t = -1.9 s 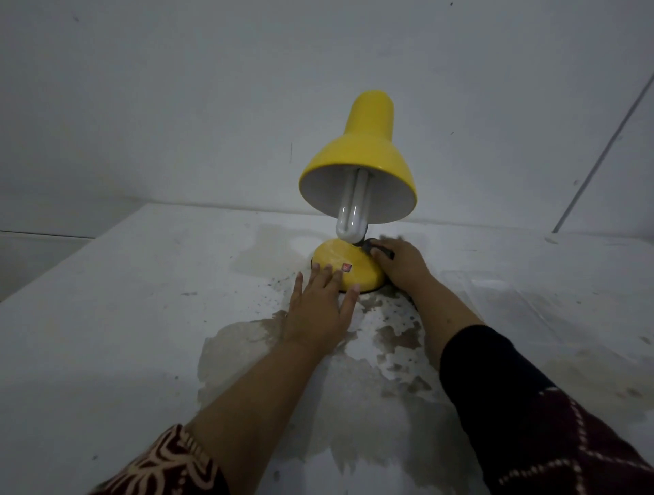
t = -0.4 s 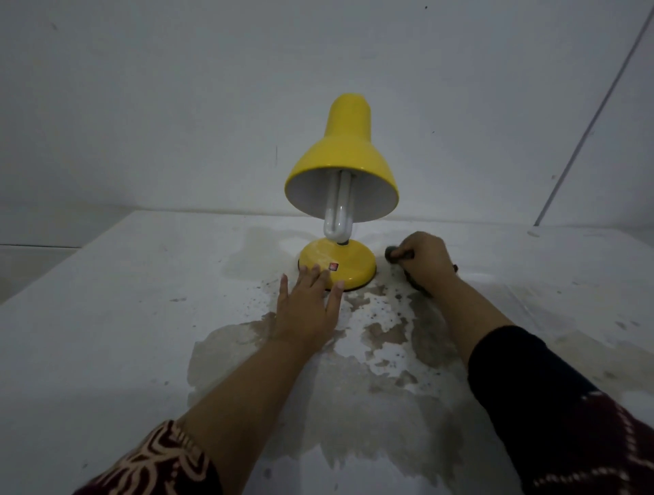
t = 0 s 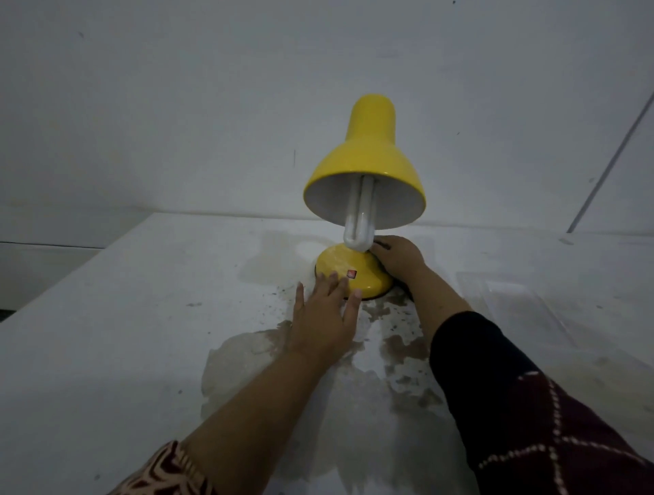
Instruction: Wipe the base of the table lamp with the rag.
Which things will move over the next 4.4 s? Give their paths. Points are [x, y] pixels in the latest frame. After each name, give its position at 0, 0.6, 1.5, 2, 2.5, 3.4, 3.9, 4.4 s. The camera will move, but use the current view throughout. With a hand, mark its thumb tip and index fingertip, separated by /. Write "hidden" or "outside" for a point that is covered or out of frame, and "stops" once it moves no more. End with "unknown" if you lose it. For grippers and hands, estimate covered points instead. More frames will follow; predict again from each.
dark grey rag: [384, 246] [407, 320] [340, 350] [323, 324] [349, 270] [345, 273] [352, 273] [339, 261]
left hand: [358, 290]/[348, 271] [357, 280]/[358, 295] [333, 302]/[330, 291] [321, 287]/[319, 272] [352, 260]/[348, 259] [353, 267]/[352, 262] [355, 267]/[361, 270] [341, 254]/[346, 257]
right hand: [371, 243]/[368, 241] [386, 293]/[384, 273] [354, 313]/[357, 328] [394, 273]/[386, 263] [376, 283]/[365, 268] [376, 285]/[367, 269] [378, 283]/[368, 267] [383, 288]/[371, 266]

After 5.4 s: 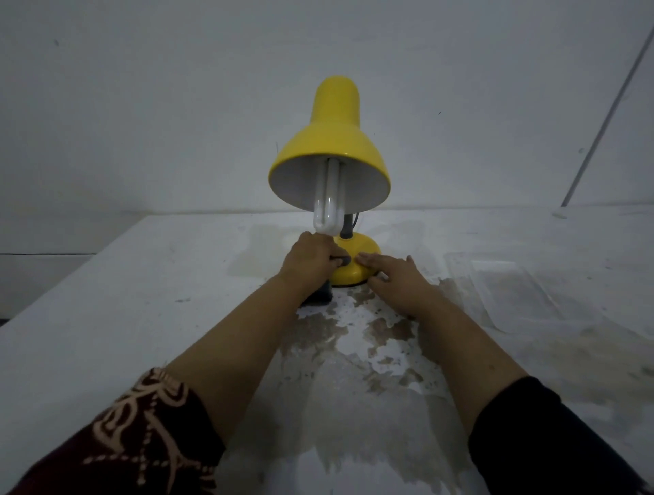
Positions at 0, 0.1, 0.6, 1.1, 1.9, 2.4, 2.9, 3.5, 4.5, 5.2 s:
dark grey rag: [322, 291] [310, 298] [292, 293] [324, 286] [312, 301] [306, 307] [302, 308] [280, 292] [307, 291] [311, 280]
left hand: [342, 257]/[347, 257] [340, 263]/[343, 259] [321, 255]/[324, 252] [340, 252]/[346, 253] [342, 260]/[347, 250] [334, 280]/[338, 270] [328, 292]/[332, 287] [302, 276]/[302, 267] [306, 252]/[310, 244] [320, 245]/[318, 238]
right hand: [370, 275]/[356, 253] [369, 274]/[355, 253] [370, 276]/[355, 253] [370, 277]/[356, 253] [392, 283]/[370, 250] [388, 279]/[368, 250] [347, 273]/[346, 255] stops

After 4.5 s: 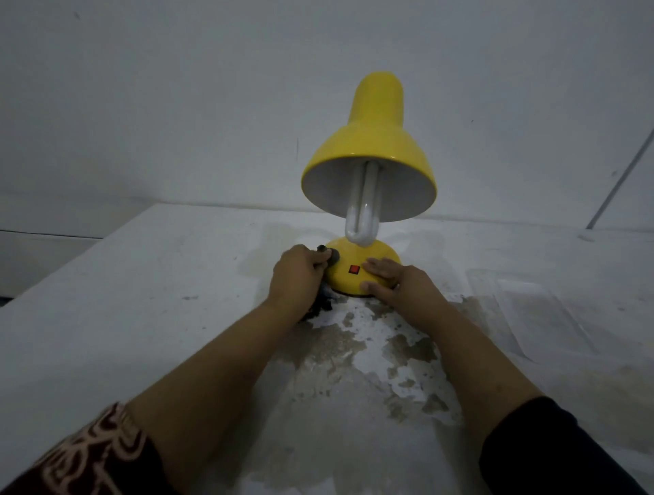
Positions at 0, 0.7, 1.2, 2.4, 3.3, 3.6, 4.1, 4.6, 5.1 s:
yellow desk lamp: [367, 184] [367, 184] [367, 184] [367, 184] [367, 184] [366, 185] [393, 186] [433, 185] [436, 185]
dark grey rag: [321, 297] [326, 285] [307, 301] [314, 287] [295, 282] [293, 285] [296, 287] [308, 307] [306, 302]
left hand: [324, 257]/[327, 248] [338, 250]/[336, 242] [330, 269]/[339, 258] [352, 250]/[344, 253] [310, 242]/[303, 245] [289, 253]/[287, 242] [289, 252]/[289, 239] [331, 273]/[338, 260] [331, 280]/[329, 269]
right hand: [362, 284]/[360, 261] [363, 283]/[361, 260] [363, 283]/[361, 260] [364, 280]/[362, 259] [359, 283]/[364, 257] [325, 271]/[374, 242] [340, 280]/[369, 241] [365, 286]/[377, 244] [366, 287]/[379, 244]

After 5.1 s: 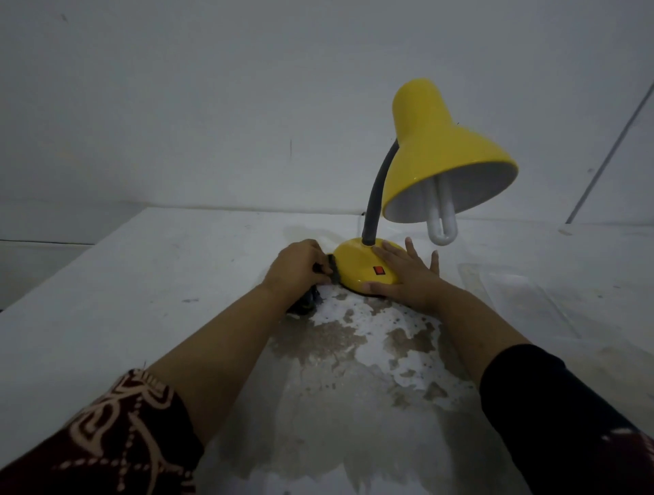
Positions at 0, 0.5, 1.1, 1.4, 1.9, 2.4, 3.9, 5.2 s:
dark grey rag: [306, 300] [305, 300] [301, 290] [314, 271] [342, 281] [347, 277] [335, 258] [303, 283]
left hand: [329, 278]/[327, 267] [332, 273]/[329, 267] [328, 266]/[326, 262] [334, 246]/[330, 244] [371, 245]/[369, 234] [358, 240]/[356, 239] [359, 228]/[357, 240] [296, 242]/[297, 233]
right hand: [364, 283]/[374, 242] [364, 282]/[374, 243] [363, 282]/[371, 243] [363, 283]/[371, 243] [376, 277]/[392, 245] [377, 279]/[392, 247] [377, 279]/[392, 246] [376, 284]/[376, 249]

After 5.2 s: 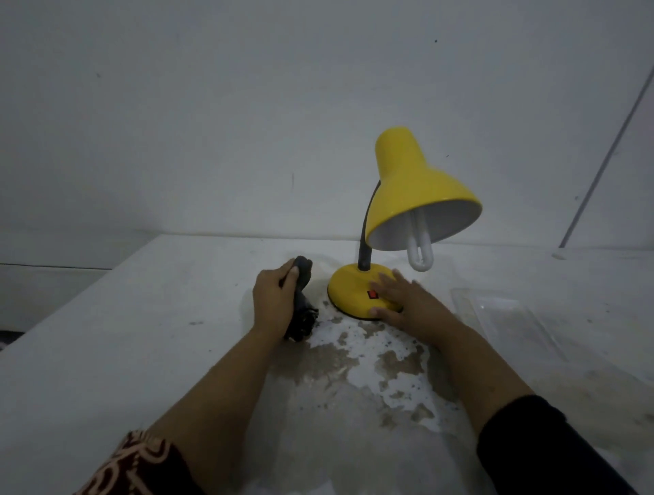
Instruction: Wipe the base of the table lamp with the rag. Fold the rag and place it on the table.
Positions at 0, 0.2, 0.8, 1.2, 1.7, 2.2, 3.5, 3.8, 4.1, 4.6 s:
yellow desk lamp: [411, 219] [404, 219] [372, 203] [368, 202] stops
dark grey rag: [300, 307] [299, 307] [299, 307] [299, 307] [332, 320] [376, 364] [559, 281] [525, 268] [512, 314] [508, 322]
left hand: [294, 269]/[295, 260] [286, 277]/[277, 266] [288, 274]/[278, 267] [288, 274]/[283, 277] [348, 280]/[353, 273] [340, 321]/[342, 305] [471, 257]/[458, 270] [500, 330]/[484, 342] [507, 341]/[494, 331] [512, 340]/[489, 316]
right hand: [370, 309]/[370, 275] [364, 306]/[364, 278] [345, 280]/[351, 259] [346, 278]/[352, 259] [357, 269]/[348, 254] [434, 336]/[450, 337] [577, 255]/[567, 248] [557, 251]/[544, 250] [548, 323]/[519, 309] [494, 316]/[493, 288]

